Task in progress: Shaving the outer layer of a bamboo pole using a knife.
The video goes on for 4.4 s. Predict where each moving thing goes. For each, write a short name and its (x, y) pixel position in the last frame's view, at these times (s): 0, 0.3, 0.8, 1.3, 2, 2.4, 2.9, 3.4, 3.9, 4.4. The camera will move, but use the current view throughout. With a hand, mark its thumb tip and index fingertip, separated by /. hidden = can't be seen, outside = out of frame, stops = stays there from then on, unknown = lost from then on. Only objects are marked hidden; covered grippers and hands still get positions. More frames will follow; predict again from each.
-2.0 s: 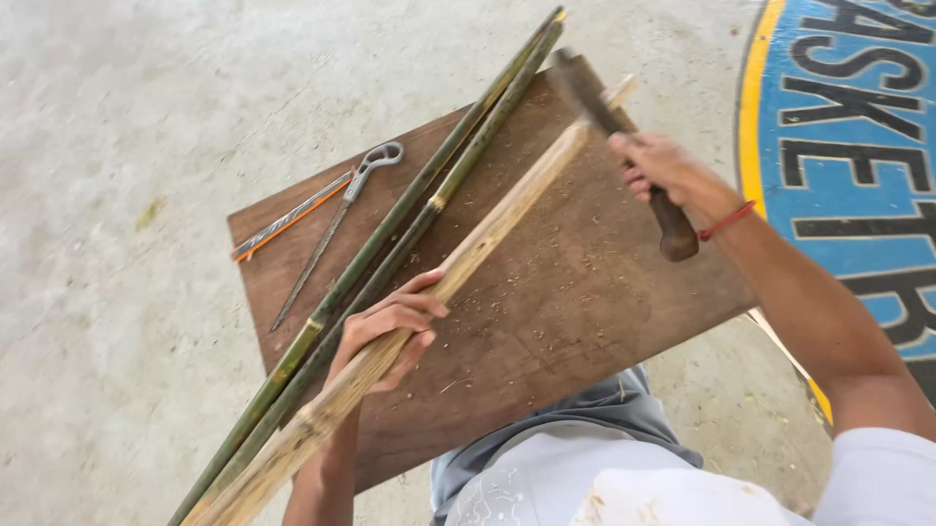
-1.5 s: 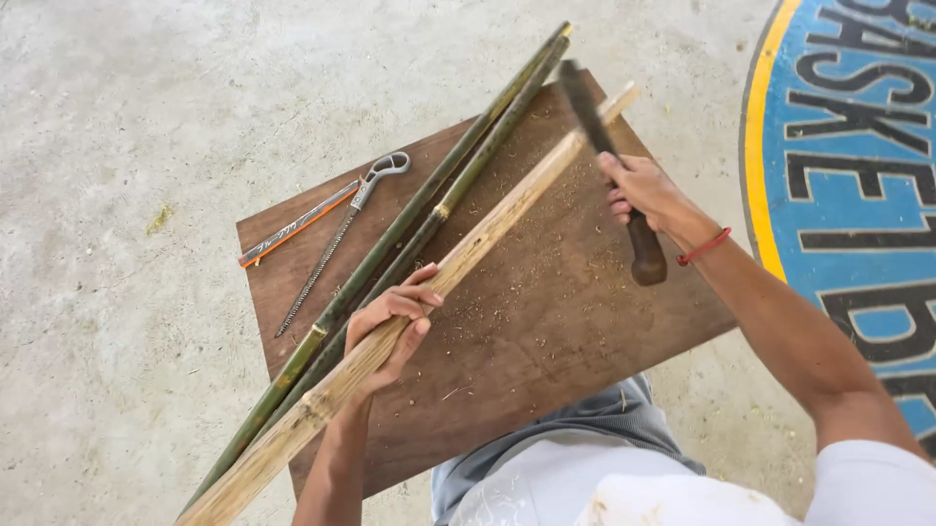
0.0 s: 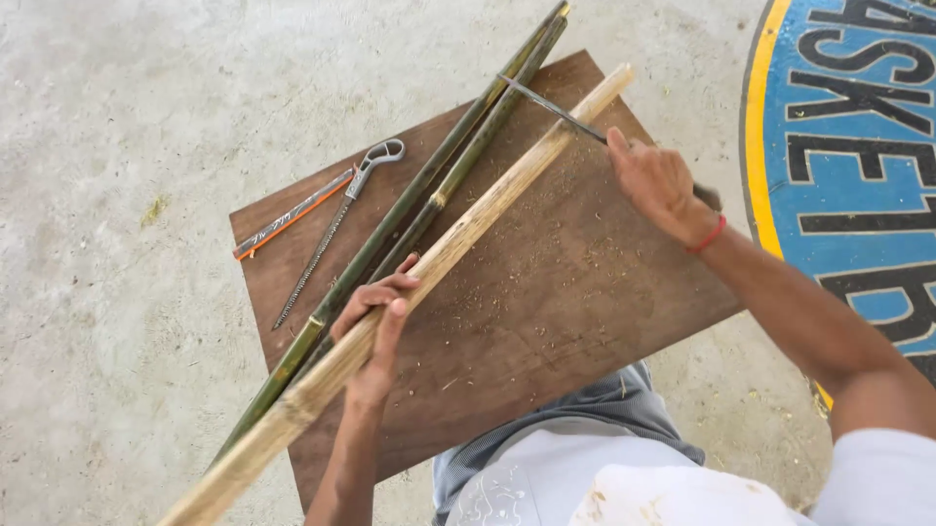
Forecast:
large knife with dark handle: (605, 140) (616, 137) (632, 133) (609, 155) (619, 152) (604, 168) (620, 147) (612, 144) (633, 142) (618, 138)
left hand: (395, 308)/(396, 305) (406, 316)/(404, 313) (409, 318)/(406, 316) (390, 299)/(390, 297) (414, 296)/(412, 296) (425, 300)/(417, 302) (394, 286)/(399, 286) (380, 275)/(382, 278) (401, 284)/(395, 285) (411, 293)/(403, 294)
right hand: (614, 166)/(613, 158) (618, 160)/(623, 150) (635, 138)/(644, 136) (602, 141)/(609, 162) (614, 154)/(619, 175) (600, 148)/(609, 170) (610, 133)/(616, 157) (605, 134)/(605, 155) (613, 136)/(617, 156) (613, 139)/(620, 161)

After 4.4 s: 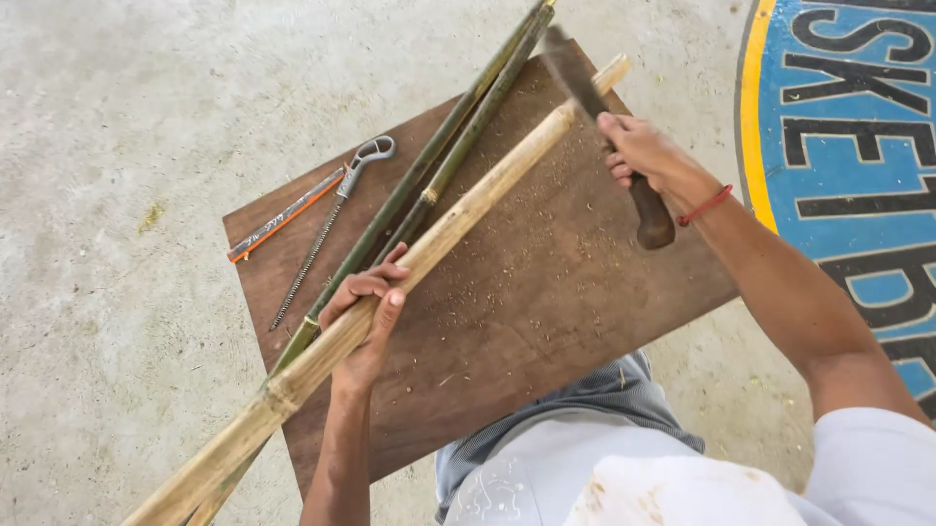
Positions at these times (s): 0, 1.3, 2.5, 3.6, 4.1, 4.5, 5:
pale shaved bamboo pole: (409, 269) (403, 271) (397, 273) (378, 277) (369, 270) stops
large knife with dark handle: (608, 130) (612, 141) (589, 168) (627, 125) (579, 161) (558, 175) (601, 153)
left hand: (402, 291)/(394, 292) (391, 286)/(382, 285) (365, 283)/(377, 292) (350, 288)/(359, 299) (323, 269)/(340, 283) (327, 279)/(332, 276) (307, 275)/(325, 281)
right hand: (603, 131)/(611, 153) (602, 138)/(606, 161) (589, 148)/(590, 171) (616, 112)/(618, 137) (575, 147)/(580, 172) (555, 171)/(557, 192) (590, 140)/(596, 163)

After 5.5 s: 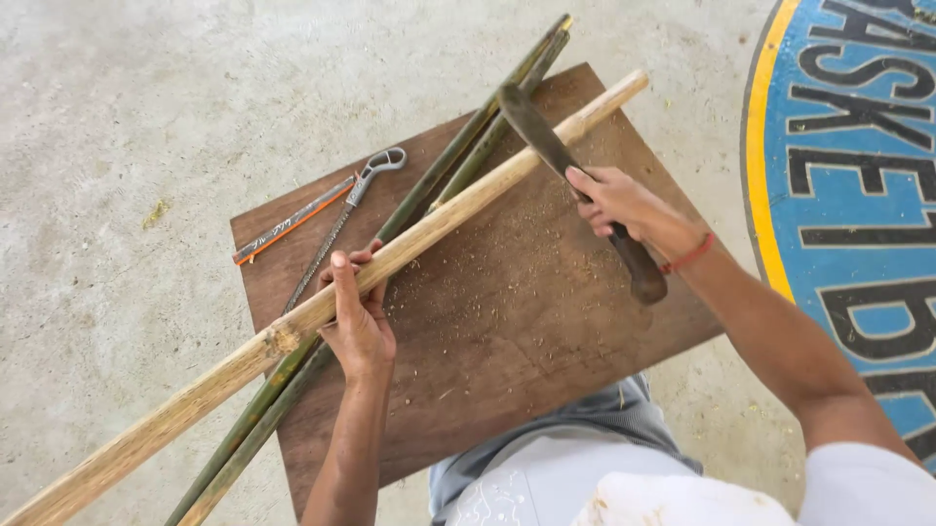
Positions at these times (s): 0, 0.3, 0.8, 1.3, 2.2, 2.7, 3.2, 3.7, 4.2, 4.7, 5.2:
pale shaved bamboo pole: (379, 269) (382, 265) (389, 266) (397, 275) (384, 272) (391, 278) (399, 288) (402, 287) (409, 288) (417, 289) (419, 294)
large knife with dark handle: (581, 187) (595, 169) (552, 193) (639, 127) (621, 129) (584, 165) (617, 145) (616, 144) (606, 169) stops
left hand: (332, 263)/(348, 276) (343, 259)/(353, 266) (329, 283)/(345, 283) (325, 304)/(339, 299) (332, 318)/(321, 292) (345, 324)/(335, 304) (358, 334)/(340, 313) (360, 341)/(348, 324) (372, 334)/(354, 316) (385, 339)/(370, 320) (389, 347)/(376, 325)
right hand: (568, 176)/(579, 197) (584, 159)/(590, 181) (567, 191)/(576, 188) (636, 130)/(644, 130) (624, 136)/(629, 136) (596, 167)/(603, 165) (627, 137)/(635, 133) (607, 125)/(601, 143) (604, 135)/(608, 160) stops

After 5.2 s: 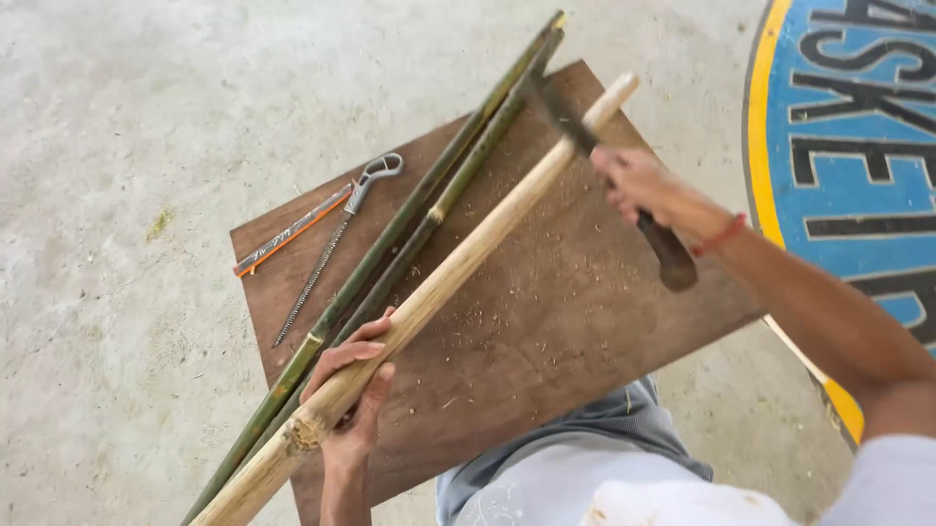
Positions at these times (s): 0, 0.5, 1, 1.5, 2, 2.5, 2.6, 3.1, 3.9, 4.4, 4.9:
large knife with dark handle: (607, 171) (631, 150) (616, 135) (625, 145) (616, 164) (620, 151) (621, 154) (599, 188) (603, 158) (629, 161) (595, 168)
left hand: (388, 368)/(374, 346) (395, 373)/(382, 356) (402, 374)/(387, 358) (411, 383)/(399, 371) (414, 389)/(400, 380) (401, 403)/(403, 392) (397, 407)/(401, 402) (400, 407)/(400, 392) (404, 387)/(389, 384) (390, 402)/(391, 386) (413, 349)/(392, 351)
right hand: (605, 135)/(606, 158) (623, 120)/(625, 147) (600, 132)/(604, 155) (606, 143)/(604, 161) (607, 153)/(611, 178) (614, 136)/(618, 163) (612, 140)/(622, 165) (593, 163)/(592, 192) (595, 153)/(599, 180) (617, 140)/(623, 165) (588, 145)/(594, 172)

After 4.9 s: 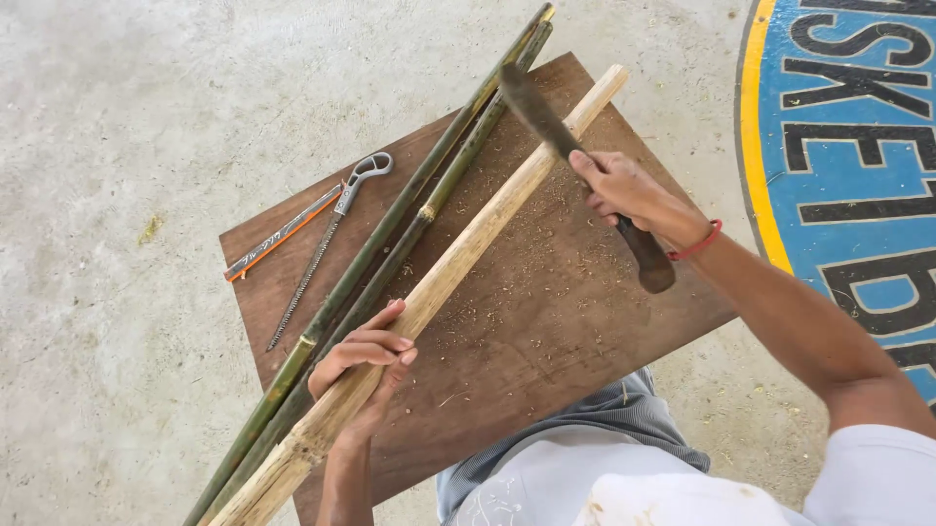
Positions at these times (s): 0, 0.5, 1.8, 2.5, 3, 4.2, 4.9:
pale shaved bamboo pole: (417, 313) (424, 321) (416, 316) (411, 316) (437, 315) (454, 316) (391, 316)
large knife with dark handle: (586, 169) (607, 152) (566, 186) (611, 139) (578, 186) (608, 170) (555, 209)
left hand: (409, 352)/(388, 354) (423, 377)/(405, 373) (405, 353)/(394, 354) (397, 355)/(383, 350) (417, 396)/(418, 386) (388, 469)/(429, 408) (281, 383)/(307, 370)
right hand: (580, 148)/(586, 174) (604, 135)/(607, 159) (590, 173)/(594, 168) (615, 154)/(623, 154) (595, 180)/(605, 173) (615, 175)/(626, 183) (578, 209)/(585, 206)

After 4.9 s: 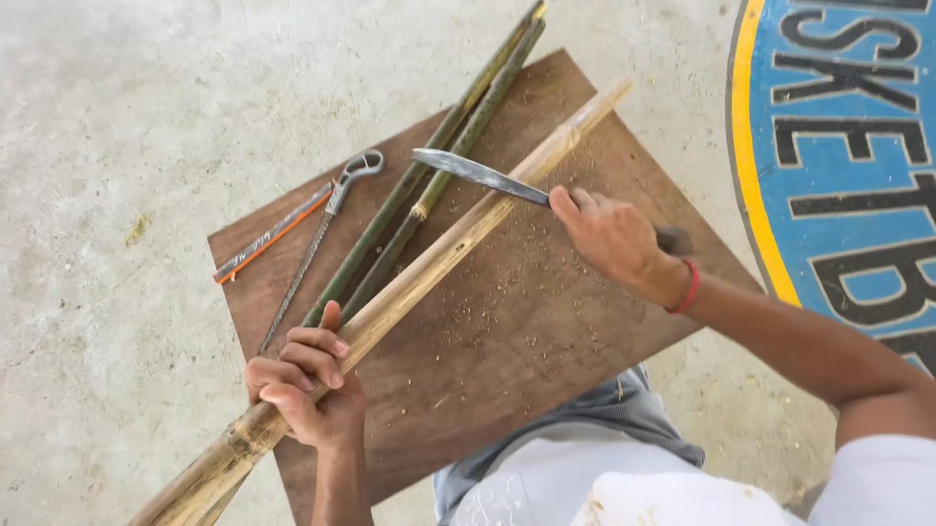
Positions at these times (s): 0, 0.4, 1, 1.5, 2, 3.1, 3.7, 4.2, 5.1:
pale shaved bamboo pole: (385, 313) (385, 320) (403, 318) (406, 316) (421, 318) (364, 280) (372, 257) (404, 258) (409, 256)
large knife with dark handle: (551, 200) (573, 175) (582, 184) (563, 190) (644, 130) (622, 126) (616, 117) (531, 198) (537, 211)
left hand: (273, 384)/(300, 369) (271, 402)/(304, 391) (314, 406)/(330, 407) (382, 396)/(367, 376) (372, 415)/(370, 393) (412, 268)/(394, 255) (164, 386)/(229, 356) (333, 301)/(353, 329) (360, 286)/(383, 305)
right hand: (575, 200)/(582, 196) (594, 177)/(601, 174) (599, 180)/(603, 181) (585, 183)/(595, 178) (643, 138)/(651, 141) (609, 132)/(624, 123) (593, 115)/(604, 84) (539, 203)/(555, 201) (557, 212)/(564, 200)

